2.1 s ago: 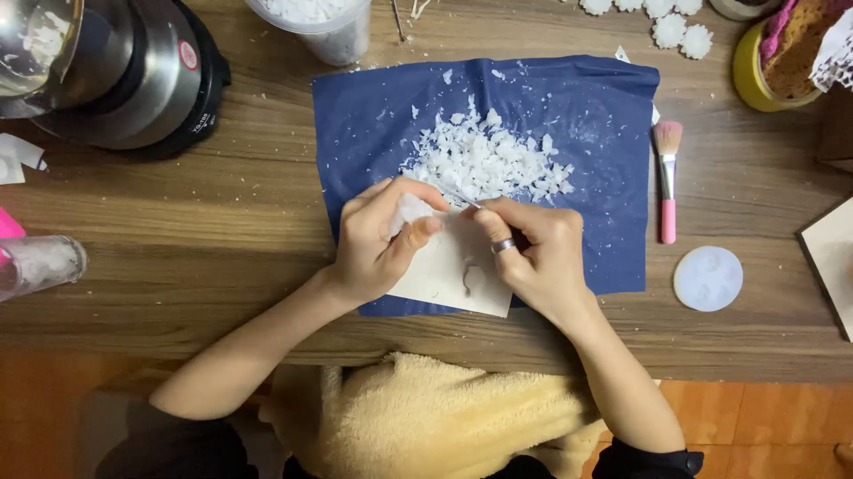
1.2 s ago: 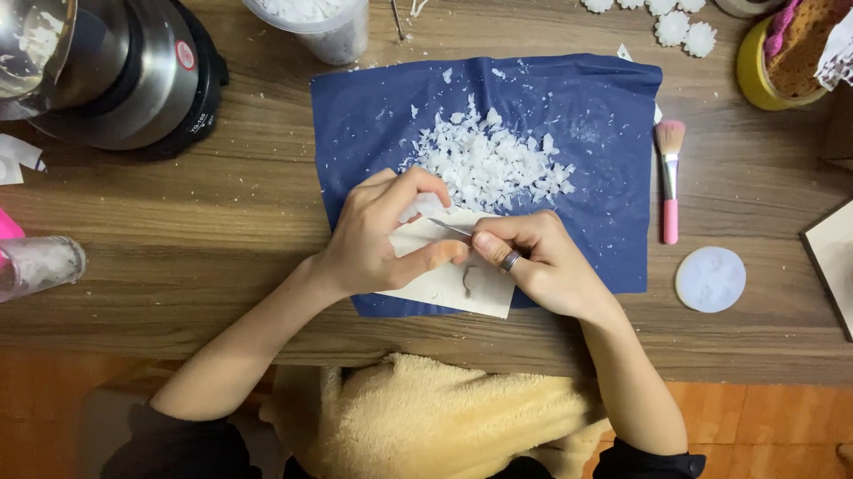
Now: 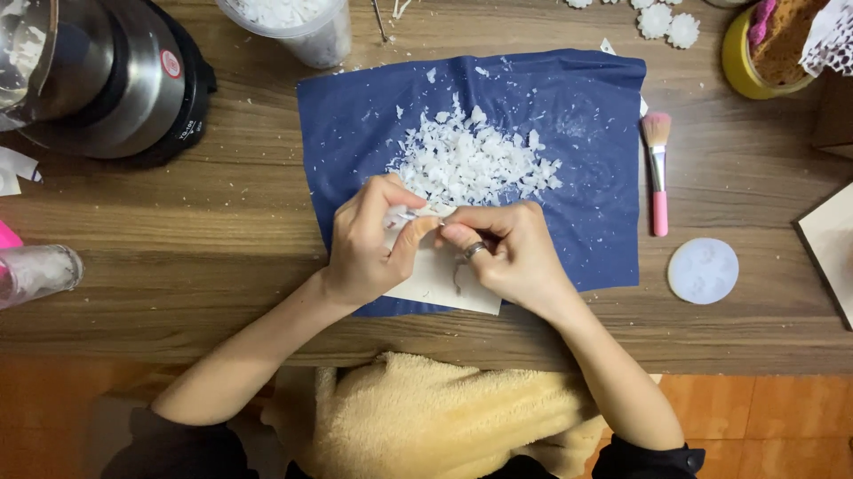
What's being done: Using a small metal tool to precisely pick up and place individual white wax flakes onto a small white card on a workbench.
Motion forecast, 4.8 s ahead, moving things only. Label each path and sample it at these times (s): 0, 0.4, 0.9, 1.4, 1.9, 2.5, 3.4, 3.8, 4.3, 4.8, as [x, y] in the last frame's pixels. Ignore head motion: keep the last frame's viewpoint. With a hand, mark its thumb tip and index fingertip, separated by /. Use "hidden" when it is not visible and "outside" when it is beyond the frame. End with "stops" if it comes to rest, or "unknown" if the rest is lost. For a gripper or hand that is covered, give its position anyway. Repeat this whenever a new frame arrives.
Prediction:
thin metal sculpting tool: [490, 232] [508, 225] [499, 215] [498, 224] [509, 209] [506, 208] [489, 236] [489, 234] [492, 236] [503, 228]
translucent white wax chunk: [404, 214] [398, 197] [406, 192] [412, 203] [408, 194] [401, 188] [414, 212] [418, 214] [412, 208] [401, 195]
left hand: [433, 212]/[419, 209] [442, 201]/[423, 203] [446, 226]/[433, 193] [449, 225]/[441, 195] [433, 222]/[437, 200] [415, 219]/[435, 167] [450, 227]/[434, 212] [444, 219]/[436, 212] [401, 204]/[431, 212] [339, 182]/[434, 198]
right hand: [440, 225]/[435, 247] [466, 213]/[458, 209] [475, 207]/[462, 205] [462, 218]/[459, 224] [483, 196]/[473, 205] [480, 198]/[476, 205] [456, 224]/[458, 253] [451, 225]/[449, 247] [443, 226]/[439, 229] [469, 216]/[457, 219]

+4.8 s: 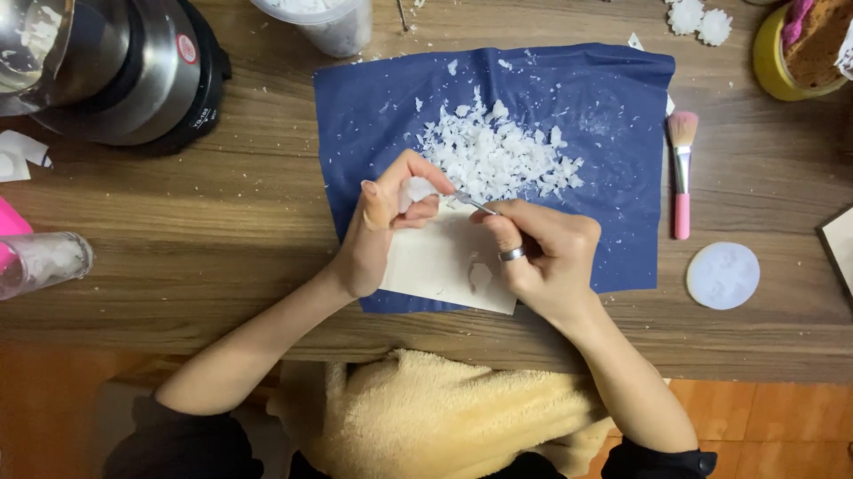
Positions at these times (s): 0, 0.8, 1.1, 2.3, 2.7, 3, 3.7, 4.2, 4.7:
thin metal sculpting tool: [522, 228] [516, 234] [524, 226] [539, 235] [532, 226] [544, 232] [541, 241] [547, 234] [554, 248]
translucent white wax chunk: [417, 190] [423, 200] [430, 188] [446, 207] [436, 198] [439, 197] [445, 215] [443, 208] [452, 214]
left hand: [356, 176]/[450, 194] [445, 214]/[447, 195] [437, 202]/[451, 174] [461, 219]/[438, 208] [455, 218]/[438, 194] [453, 198]/[439, 183] [466, 229]/[443, 207] [461, 224]/[441, 197] [468, 231]/[436, 211]
right hand: [488, 215]/[475, 217] [477, 222]/[469, 227] [491, 216]/[483, 219] [499, 225]/[494, 231] [495, 223]/[491, 219] [500, 221]/[496, 223] [500, 233]/[495, 242] [507, 226]/[501, 235] [506, 241]/[513, 249]

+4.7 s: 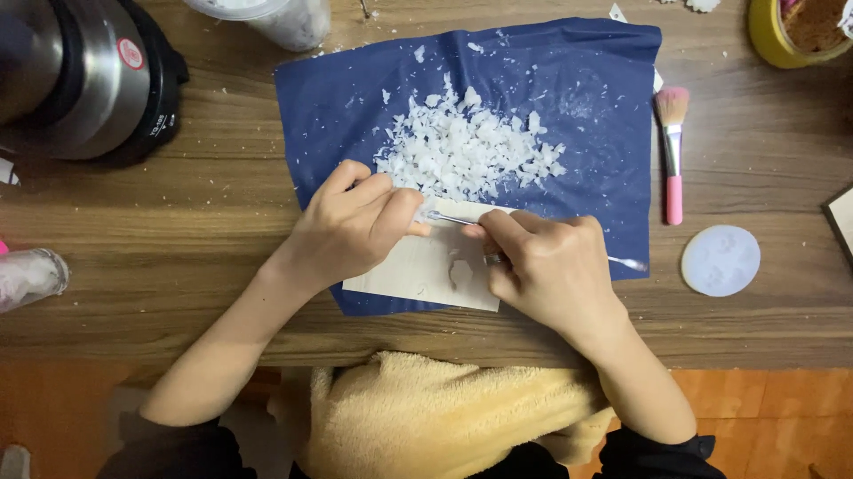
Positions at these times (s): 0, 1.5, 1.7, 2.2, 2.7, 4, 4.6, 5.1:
thin metal sculpting tool: [533, 239] [530, 219] [538, 222] [527, 237] [510, 190] [617, 277] [610, 283] [607, 273]
translucent white wax chunk: [422, 210] [409, 195] [412, 193] [410, 207] [407, 177] [305, 183] [309, 196] [313, 184]
left hand: [439, 228]/[407, 208] [421, 215]/[416, 173] [426, 209]/[417, 173] [422, 224]/[418, 196] [402, 178]/[417, 172] [284, 184]/[299, 190] [301, 190]/[313, 193] [305, 176]/[313, 177]
right hand: [483, 235]/[492, 242] [479, 211]/[479, 209] [489, 208]/[486, 207] [477, 226]/[472, 224] [463, 185]/[475, 198] [563, 251]/[587, 256] [578, 262]/[582, 254] [574, 252]/[578, 245]

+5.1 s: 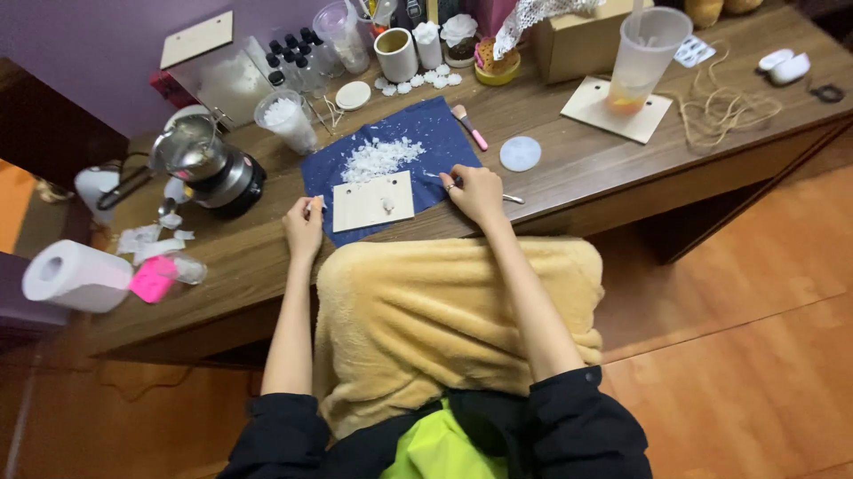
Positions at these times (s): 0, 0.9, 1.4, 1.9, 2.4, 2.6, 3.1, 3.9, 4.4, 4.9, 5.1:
thin metal sculpting tool: [473, 188] [478, 188] [483, 165] [389, 123] [406, 141] [404, 147] [394, 154] [389, 149] [389, 149] [392, 154] [392, 156]
translucent white wax chunk: [321, 205] [319, 196] [304, 175] [347, 153] [347, 179] [340, 177] [344, 168] [347, 165] [352, 166] [340, 156] [341, 163]
left hand: [316, 199]/[321, 203] [315, 197]/[322, 197] [293, 168]/[316, 174] [333, 151]/[351, 144] [345, 164]/[363, 161] [353, 165]/[370, 154] [345, 172]/[350, 149] [348, 167]/[357, 160] [356, 173]/[353, 158] [335, 159]/[344, 152] [327, 157]/[333, 150]
right hand: [441, 176]/[452, 181] [445, 176]/[459, 181] [432, 149]/[462, 167] [358, 134]/[381, 144] [382, 152]/[396, 154] [379, 157]/[395, 163] [371, 161]/[381, 167] [371, 156]/[371, 158] [371, 157]/[366, 158] [374, 161]/[371, 162] [374, 164]/[371, 165]

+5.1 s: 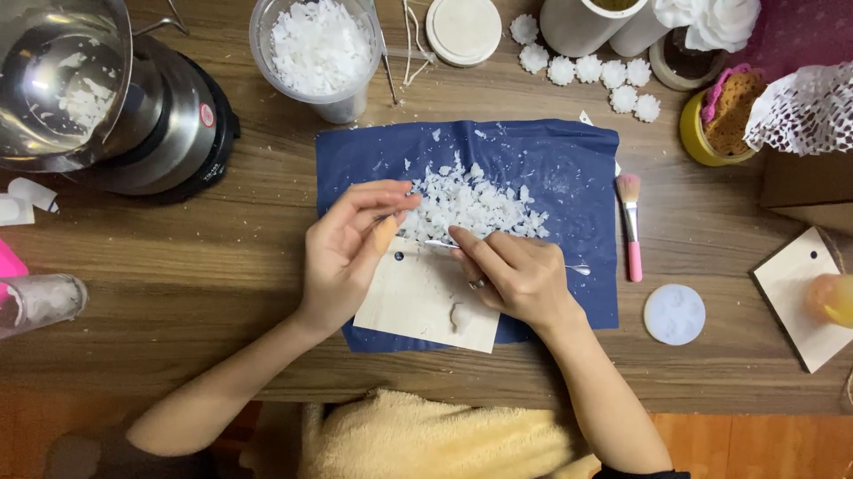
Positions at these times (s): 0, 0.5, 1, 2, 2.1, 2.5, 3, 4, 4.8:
thin metal sculpting tool: [507, 255] [510, 254] [510, 255] [518, 253] [519, 252] [531, 256] [533, 266] [524, 245] [527, 248]
translucent white wax chunk: [408, 220] [391, 214] [390, 215] [419, 232] [416, 227] [426, 235] [423, 242] [419, 235] [420, 226]
left hand: [390, 219]/[405, 199] [390, 220]/[386, 196] [404, 217]/[388, 206] [425, 242]/[442, 215] [416, 238]/[433, 218] [427, 241]/[441, 217] [423, 249]/[438, 225] [419, 234]/[432, 225] [415, 238]/[427, 216]
right hand: [466, 250]/[457, 239] [468, 246]/[459, 238] [470, 247]/[460, 238] [473, 240]/[465, 232] [474, 238]/[467, 228] [476, 249]/[472, 227] [482, 244]/[477, 242] [466, 246]/[477, 253] [470, 233]/[473, 236]

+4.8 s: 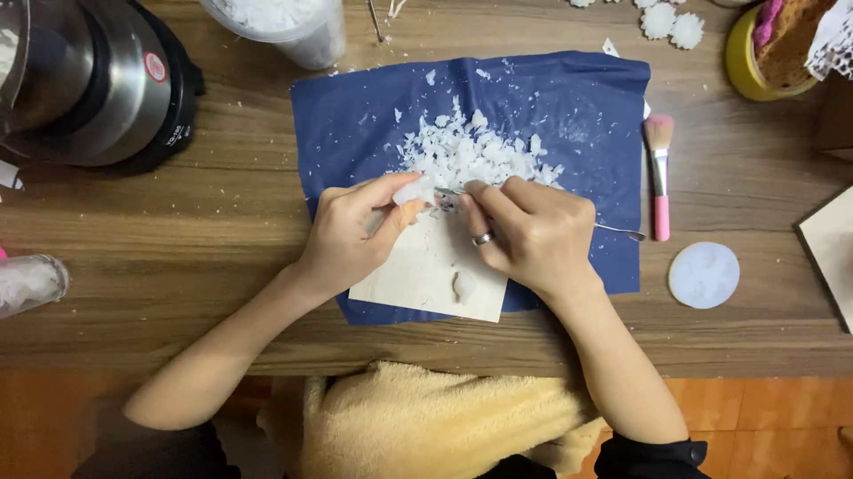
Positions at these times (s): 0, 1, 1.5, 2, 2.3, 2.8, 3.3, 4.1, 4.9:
thin metal sculpting tool: [537, 213] [535, 250] [517, 237] [557, 210] [563, 204] [540, 227] [547, 234] [539, 248] [562, 209]
translucent white wax chunk: [414, 192] [421, 232] [423, 229] [407, 192] [405, 185] [421, 196] [422, 202] [431, 222] [417, 192]
left hand: [411, 205]/[422, 179] [422, 233]/[436, 223] [407, 217]/[441, 222] [400, 198]/[426, 176] [402, 191]/[427, 163] [406, 197]/[429, 178] [425, 216]/[436, 184] [422, 225]/[441, 210] [395, 194]/[418, 182]
right hand: [473, 197]/[476, 200] [468, 239]/[468, 237] [453, 241]/[456, 244] [480, 199]/[524, 223] [489, 181]/[516, 207] [479, 214]/[481, 216] [484, 213]/[480, 212] [470, 230]/[467, 242] [478, 224]/[510, 231]

